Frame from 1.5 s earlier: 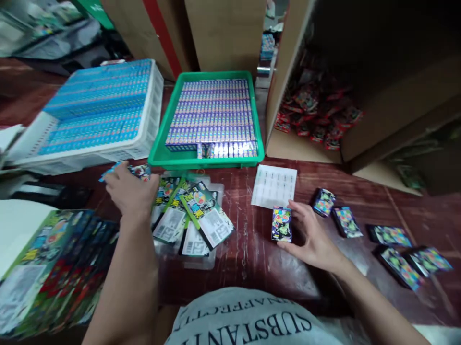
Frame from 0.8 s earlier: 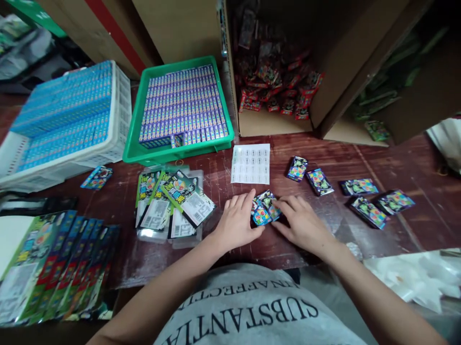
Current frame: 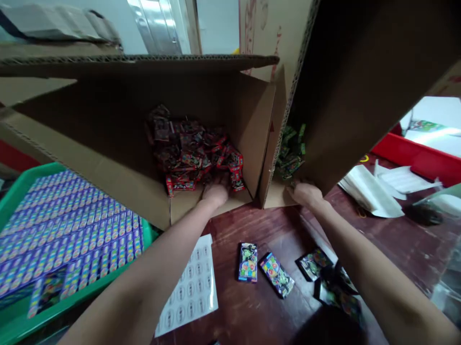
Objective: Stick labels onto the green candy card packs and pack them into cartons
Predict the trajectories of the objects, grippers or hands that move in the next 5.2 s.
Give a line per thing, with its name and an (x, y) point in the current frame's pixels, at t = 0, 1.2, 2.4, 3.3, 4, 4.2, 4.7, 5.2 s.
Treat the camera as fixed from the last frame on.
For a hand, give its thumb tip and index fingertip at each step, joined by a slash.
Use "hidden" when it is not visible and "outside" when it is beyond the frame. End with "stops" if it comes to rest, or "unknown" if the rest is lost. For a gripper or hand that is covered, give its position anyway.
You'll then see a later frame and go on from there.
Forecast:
left hand: (230, 187)/(229, 178) outside outside outside outside outside outside outside
right hand: (289, 187)/(292, 181) outside/(281, 326) outside outside outside outside outside outside

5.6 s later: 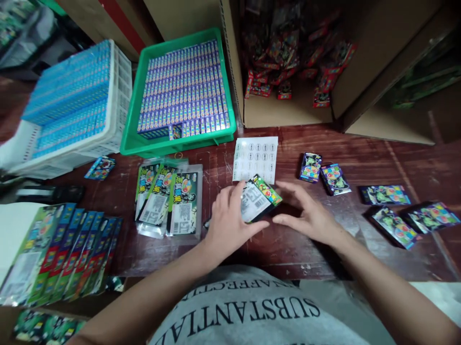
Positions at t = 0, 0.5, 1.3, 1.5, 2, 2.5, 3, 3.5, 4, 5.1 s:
green candy card pack: (245, 204) (246, 232) (242, 229) (243, 229) (241, 225) (241, 217) stops
white label sheet: (255, 159) (255, 159) (255, 159) (255, 159) (255, 159) (259, 165) (261, 156) (269, 162) (263, 159) (267, 157)
left hand: (263, 224)/(247, 182) (236, 203)/(238, 195) (233, 191)/(234, 193) (234, 194)/(235, 193) (236, 191)/(236, 192) (256, 143)/(257, 136) (252, 137)/(251, 132) (252, 132)/(251, 141) (246, 125)/(245, 137) (267, 164)/(272, 153)
right hand: (275, 219)/(275, 183) (264, 205)/(265, 187) (249, 191)/(252, 195) (250, 190)/(252, 194) (256, 184)/(254, 175) (270, 138)/(270, 137) (276, 137)/(277, 136) (286, 136)/(287, 148) (286, 133)/(286, 148) (284, 143)/(284, 137)

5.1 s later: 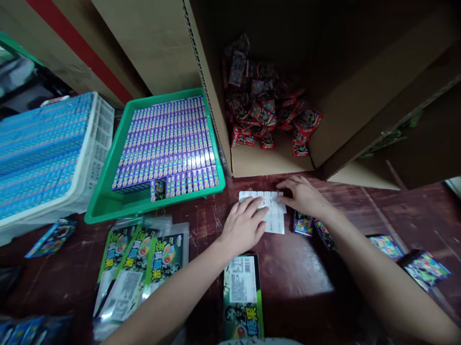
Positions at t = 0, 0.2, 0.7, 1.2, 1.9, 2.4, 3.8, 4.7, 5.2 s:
green candy card pack: (242, 295) (242, 295) (242, 295) (242, 295) (247, 305) (249, 335) (237, 333) outside outside
white label sheet: (263, 211) (260, 212) (264, 210) (266, 208) (270, 204) stops
left hand: (264, 222)/(268, 209) (250, 201)/(244, 187) (258, 214)/(261, 206) (259, 214)/(262, 205) (238, 263)/(244, 260) (240, 294)/(243, 284) (230, 334)/(219, 275) (221, 304)/(222, 292) (222, 307)/(224, 298)
right hand: (278, 196)/(277, 189) (280, 200)/(282, 199) (279, 193)/(279, 190) (280, 180)/(279, 177) (274, 257)/(273, 221) (253, 295)/(256, 255) (251, 311)/(279, 260) (250, 310)/(268, 258) (244, 304)/(253, 250)

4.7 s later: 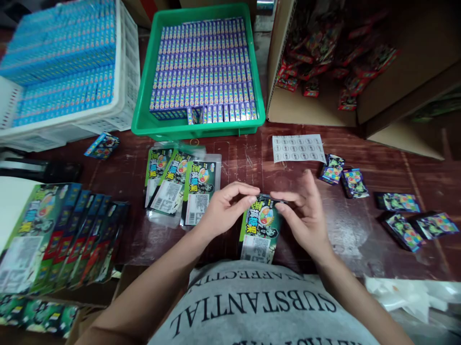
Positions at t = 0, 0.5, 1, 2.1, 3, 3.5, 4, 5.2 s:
green candy card pack: (259, 230) (258, 234) (259, 238) (114, 262) (98, 259) stops
green candy card pack: (200, 192) (200, 192) (200, 192) (200, 192) (216, 181) (230, 196) (237, 190) (232, 187)
blue candy box: (106, 146) (106, 146) (106, 146) (106, 146) (106, 146) (106, 146) (102, 142) (137, 149)
left hand: (256, 200)/(258, 194) (259, 200)/(258, 198) (259, 205)/(258, 202) (158, 243)/(165, 224) (216, 192)/(222, 173) (225, 188)/(227, 183) (79, 143)/(35, 138) (136, 157)/(125, 140)
right hand: (280, 209)/(305, 172) (278, 201)/(289, 168) (269, 204)/(269, 201) (176, 198)/(165, 192) (226, 168)/(235, 163) (239, 177)/(240, 164) (233, 172)/(243, 171) (192, 130)/(192, 123)

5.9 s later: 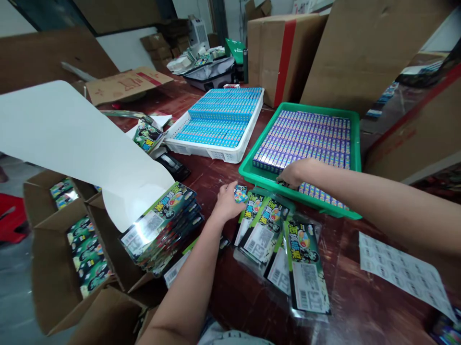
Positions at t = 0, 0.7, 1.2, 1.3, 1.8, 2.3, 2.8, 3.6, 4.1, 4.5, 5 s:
blue candy box: (240, 194) (239, 195) (240, 194) (240, 195) (240, 193) (352, 273) outside (365, 335) stops
blue candy box: hidden hidden hidden hidden hidden (357, 256) (365, 275) (368, 274) outside (394, 307) (435, 309)
purple candy box: hidden hidden hidden hidden hidden (429, 307) (403, 317) stops
left hand: (243, 205)/(236, 183) (242, 204)/(238, 184) (243, 203)/(239, 183) (243, 203)/(238, 183) (242, 202)/(238, 182) (350, 285)/(387, 270) outside/(401, 337) (354, 278)/(371, 257) outside (398, 312)/(397, 295) outside
right hand: (279, 179)/(279, 178) (298, 186)/(279, 182) (272, 182)/(270, 178) (265, 177)/(264, 171) (283, 170)/(287, 169) (449, 321)/(445, 304) outside outside outside outside outside

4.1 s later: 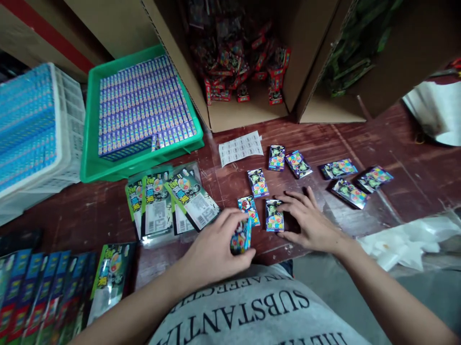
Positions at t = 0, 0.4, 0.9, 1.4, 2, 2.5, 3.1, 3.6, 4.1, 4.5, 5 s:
white label sheet: (241, 149) (241, 149) (241, 149) (241, 149) (241, 149) (241, 149) (241, 149) (239, 139) (238, 130) (236, 123) (236, 123)
blue candy box: (241, 236) (237, 184) (239, 173) stops
purple candy box: (274, 215) (263, 212) stops
red candy packet: hidden hidden hidden hidden (287, 182) (281, 186) (277, 184) (275, 181) stops
red candy packet: hidden hidden hidden hidden hidden hidden hidden hidden hidden (312, 169) (305, 220)
green candy box: hidden hidden hidden (313, 108) (321, 172) (306, 185) (290, 182) stops
green candy box: hidden hidden hidden hidden (345, 145) (345, 145) (345, 145) (346, 145) (322, 206) (323, 204) (324, 215)
green candy box: hidden hidden hidden (343, 97) (317, 129) stops
left hand: (247, 246)/(249, 214) (241, 184)/(240, 174) (254, 118)/(254, 112) (278, 104)/(275, 90) (296, 174)/(295, 164) (289, 193)/(292, 163) (286, 182)/(288, 155) unknown
right hand: (284, 234)/(279, 213) (285, 226)/(284, 192) (317, 82)/(338, 62) (321, 114)/(323, 109) (334, 165)/(333, 152) (321, 189)/(327, 188) (306, 166)/(309, 159) (333, 151)/(348, 130) (319, 222)/(325, 196) (325, 215)/(335, 198) (322, 227)/(325, 199)

